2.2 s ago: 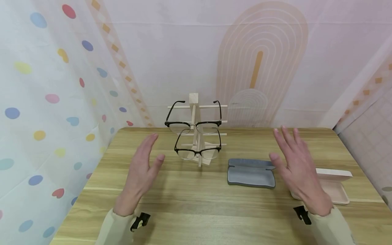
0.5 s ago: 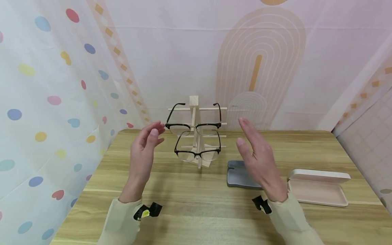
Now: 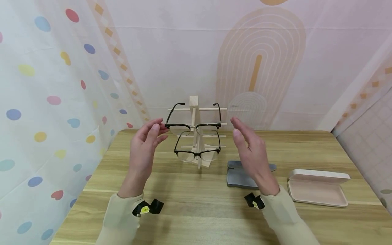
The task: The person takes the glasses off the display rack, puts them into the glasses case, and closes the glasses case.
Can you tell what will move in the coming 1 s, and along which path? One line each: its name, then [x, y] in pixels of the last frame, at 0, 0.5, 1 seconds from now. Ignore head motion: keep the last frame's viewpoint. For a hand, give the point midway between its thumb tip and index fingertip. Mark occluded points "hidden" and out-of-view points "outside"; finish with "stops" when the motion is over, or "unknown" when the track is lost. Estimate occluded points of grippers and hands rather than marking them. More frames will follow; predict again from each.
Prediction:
right hand: [225, 124] [220, 119] [215, 117]

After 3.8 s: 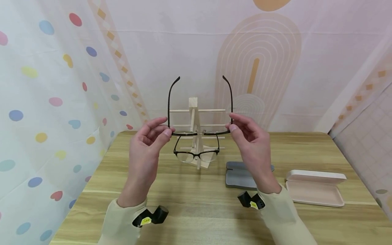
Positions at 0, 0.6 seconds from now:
black half-rim glasses: [200, 132] [208, 137]
left hand: [161, 124] [168, 131]
right hand: [221, 121] [230, 126]

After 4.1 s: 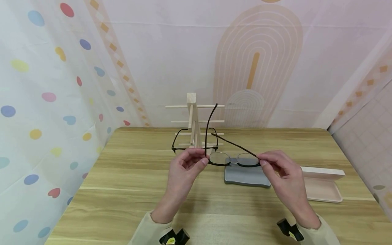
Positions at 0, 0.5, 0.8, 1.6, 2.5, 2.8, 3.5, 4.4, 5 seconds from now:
left hand: [198, 156] [198, 157] [198, 158] [198, 158] [199, 159] [199, 159] [200, 161] [200, 166] [203, 167]

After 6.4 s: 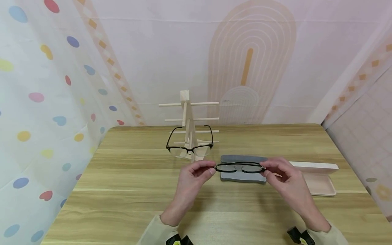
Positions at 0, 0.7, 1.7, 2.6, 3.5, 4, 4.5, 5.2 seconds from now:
left hand: [206, 167] [209, 169] [213, 168] [213, 167] stops

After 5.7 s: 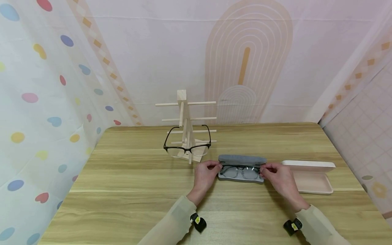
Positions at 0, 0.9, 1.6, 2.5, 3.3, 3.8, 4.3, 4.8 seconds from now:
left hand: [212, 165] [211, 167] [210, 158] [214, 157] [215, 163] [215, 167] [215, 172] [215, 176]
right hand: [251, 168] [254, 170] [256, 159] [250, 156] [247, 162] [246, 166] [246, 170] [246, 172]

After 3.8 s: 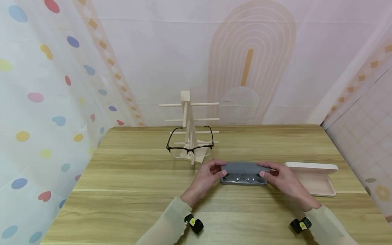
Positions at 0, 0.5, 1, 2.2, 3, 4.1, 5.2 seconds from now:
left hand: [217, 168] [217, 172] [217, 176] [208, 172] [176, 160] [155, 142] [155, 142]
right hand: [248, 167] [248, 171] [248, 173] [250, 165] [233, 158] [211, 143] [207, 138]

